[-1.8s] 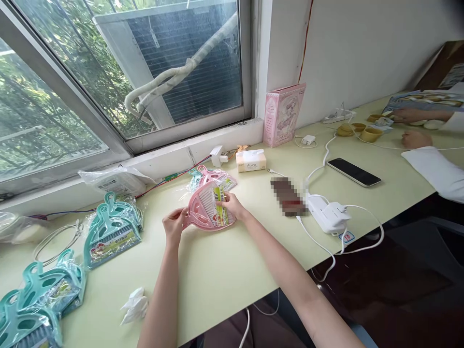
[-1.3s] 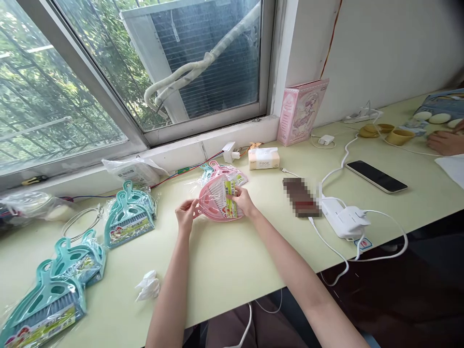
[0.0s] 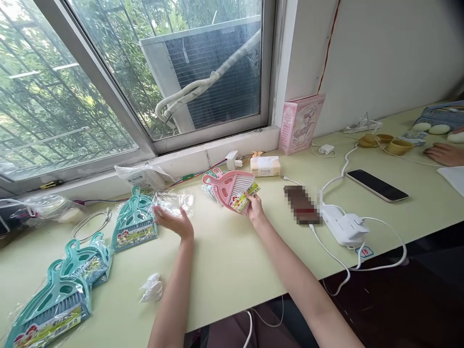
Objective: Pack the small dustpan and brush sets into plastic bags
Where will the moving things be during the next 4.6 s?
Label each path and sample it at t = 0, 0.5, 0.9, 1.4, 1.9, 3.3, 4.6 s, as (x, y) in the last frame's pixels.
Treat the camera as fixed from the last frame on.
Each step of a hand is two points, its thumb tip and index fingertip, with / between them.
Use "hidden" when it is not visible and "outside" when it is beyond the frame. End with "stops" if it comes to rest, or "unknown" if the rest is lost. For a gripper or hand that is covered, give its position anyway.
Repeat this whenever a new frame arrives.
pink dustpan: (232, 192) (211, 206) (216, 210) (222, 218) (224, 219) (221, 217) (215, 223)
pink brush with white bristles: (234, 189) (213, 204) (217, 209) (222, 217) (224, 219) (221, 216) (253, 217)
colorful paper label card: (245, 197) (242, 202) (248, 203) (258, 203) stops
left hand: (183, 206)/(160, 205) (197, 202)/(199, 198) (201, 203)/(205, 199) (215, 206)/(220, 200) (216, 206)/(222, 202) (214, 206)/(217, 201) (181, 206)/(179, 200)
right hand: (244, 191)/(247, 190) (244, 194)/(243, 193) (251, 193)/(246, 181) (227, 205)/(228, 207) (232, 201)/(232, 209) (227, 203)/(228, 211) (258, 196)/(254, 193)

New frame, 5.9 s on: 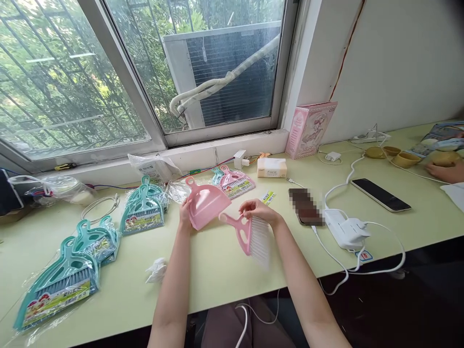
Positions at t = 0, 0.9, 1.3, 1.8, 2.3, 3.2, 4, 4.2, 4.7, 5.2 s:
pink dustpan: (205, 204) (232, 220) (229, 221) (228, 223) (225, 215) (211, 200) stops
pink brush with white bristles: (250, 236) (232, 217) (229, 218) (228, 220) (225, 214) (212, 199) stops
colorful paper label card: (268, 197) (268, 197) (268, 197) (268, 197) (268, 197) (262, 204) (257, 216) (253, 214) (251, 216) (242, 210)
left hand: (195, 198)/(195, 194) (225, 207)/(227, 201) (223, 206)/(227, 205) (225, 207)/(226, 206) (218, 205)/(210, 193) (208, 199)/(203, 193) (205, 198)/(197, 195) (205, 198)/(197, 195) (205, 198)/(197, 195) (208, 198)/(201, 193)
right hand: (241, 214)/(239, 211) (235, 202)/(235, 199) (232, 205)/(232, 203) (231, 206)/(232, 204) (246, 196)/(244, 194) (263, 205)/(254, 196) (252, 209)/(246, 204) (249, 210)/(247, 204) (244, 219)/(240, 212) (231, 206)/(232, 209)

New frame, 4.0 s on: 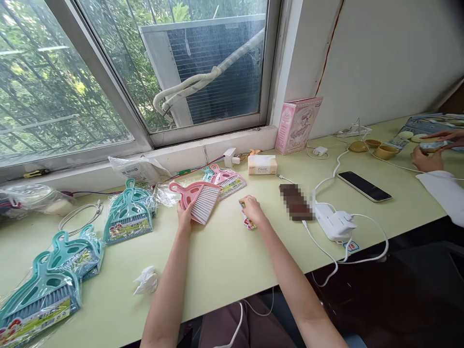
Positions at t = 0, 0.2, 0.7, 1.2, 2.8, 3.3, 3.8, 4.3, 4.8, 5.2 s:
pink dustpan: (198, 201) (197, 201) (198, 201) (201, 200) (212, 200) (216, 200) (225, 190) (229, 187) (234, 188) (223, 201)
pink brush with white bristles: (199, 200) (199, 200) (199, 200) (202, 199) (212, 196) (216, 196) (225, 187) (229, 185) (234, 185) (223, 198)
colorful paper label card: (247, 217) (243, 215) (241, 218) (229, 214) (218, 206) (222, 203) (230, 198) (236, 196) (241, 195) (231, 203)
clear plastic bag: (167, 196) (167, 196) (167, 196) (167, 196) (167, 196) (167, 196) (173, 196) (171, 194) (195, 190) (188, 193)
left hand: (195, 200)/(187, 197) (195, 200)/(187, 197) (195, 200)/(187, 197) (198, 200)/(191, 195) (214, 208)/(203, 193) (197, 199)/(194, 194) (192, 209)/(194, 208) (170, 206)/(170, 204) (180, 209)/(179, 203) (199, 203)/(193, 197)
right hand: (244, 208)/(238, 203) (241, 210)/(239, 203) (236, 218)/(232, 212) (222, 207)/(223, 209) (225, 199)/(233, 194) (225, 204)/(228, 198) (232, 198)/(237, 194) (236, 197)/(241, 192) (240, 196)/(244, 193) (232, 203)/(234, 198)

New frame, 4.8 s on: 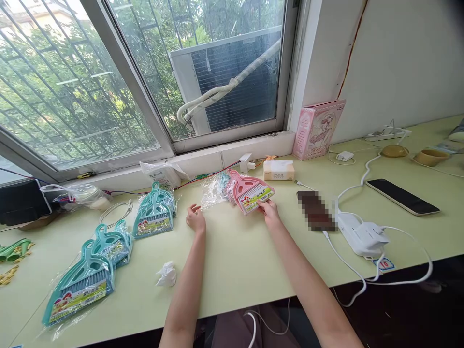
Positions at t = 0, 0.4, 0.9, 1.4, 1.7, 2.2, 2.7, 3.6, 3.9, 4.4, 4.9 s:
pink dustpan: (249, 192) (238, 204) (233, 209) (236, 196) (232, 197) (219, 211) (236, 195) stops
pink brush with white bristles: (249, 189) (238, 201) (233, 206) (236, 193) (232, 194) (219, 208) (236, 193) stops
colorful paper label card: (257, 199) (247, 206) (242, 210) (245, 202) (242, 203) (229, 214) (242, 203) stops
clear plastic bag: (213, 192) (207, 195) (205, 194) (207, 186) (206, 191) (209, 198) (229, 189) (231, 190) (231, 191) (234, 192) (234, 194)
left hand: (198, 210)/(197, 205) (216, 206)/(210, 199) (208, 206)/(210, 205) (215, 207)/(215, 200) (191, 205)/(202, 195) (209, 200)/(228, 200) (219, 200)/(227, 196) (234, 211)/(227, 197) stops
right hand: (256, 201)/(260, 198) (247, 208)/(250, 202) (242, 210)/(244, 204) (244, 203)/(248, 200) (242, 204)/(245, 200) (231, 214)/(233, 209) (242, 205)/(246, 202) (243, 204)/(247, 201) (247, 199)/(247, 199) (255, 198)/(250, 199) (244, 202)/(246, 201)

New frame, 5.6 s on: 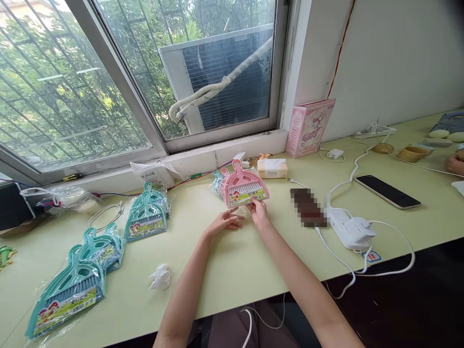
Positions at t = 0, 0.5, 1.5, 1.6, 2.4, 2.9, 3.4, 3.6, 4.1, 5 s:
pink dustpan: (244, 187) (232, 195) (232, 194) (230, 194) (224, 202) (225, 200) (227, 201) (228, 202) (233, 197) (230, 199)
pink brush with white bristles: (244, 184) (232, 192) (232, 192) (230, 191) (224, 199) (225, 197) (227, 198) (228, 199) (233, 194) (230, 196)
colorful paper label card: (247, 196) (235, 205) (236, 203) (235, 203) (227, 208) (229, 207) (231, 209) (231, 210) (234, 204) (231, 209)
clear plastic bag: (241, 194) (232, 199) (231, 198) (230, 198) (223, 204) (225, 202) (226, 202) (227, 203) (233, 198) (230, 200)
left hand: (238, 217)/(242, 210) (218, 202)/(221, 193) (227, 209)/(226, 200) (226, 209)/(225, 199) (215, 212)/(216, 205) (218, 213)/(219, 211) (220, 213)/(221, 212) (220, 213)/(222, 211) (228, 218)/(222, 196) (219, 208)/(209, 200)
right hand: (250, 196)/(252, 193) (239, 202)/(240, 200) (251, 195)/(244, 196) (251, 194)/(245, 197) (239, 210)/(235, 197) (238, 202)/(236, 200) (241, 199)/(240, 191) (240, 201)/(243, 194) (247, 197)/(246, 198) (241, 200)/(241, 202)

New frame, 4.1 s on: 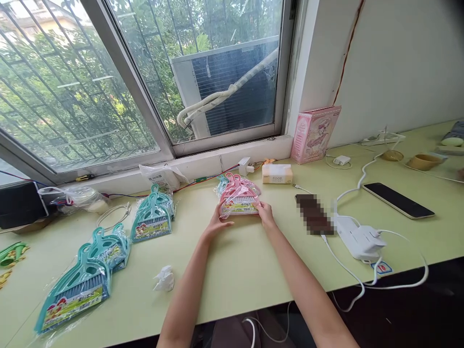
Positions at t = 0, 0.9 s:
left hand: (233, 222)/(227, 199) (223, 212)/(214, 203)

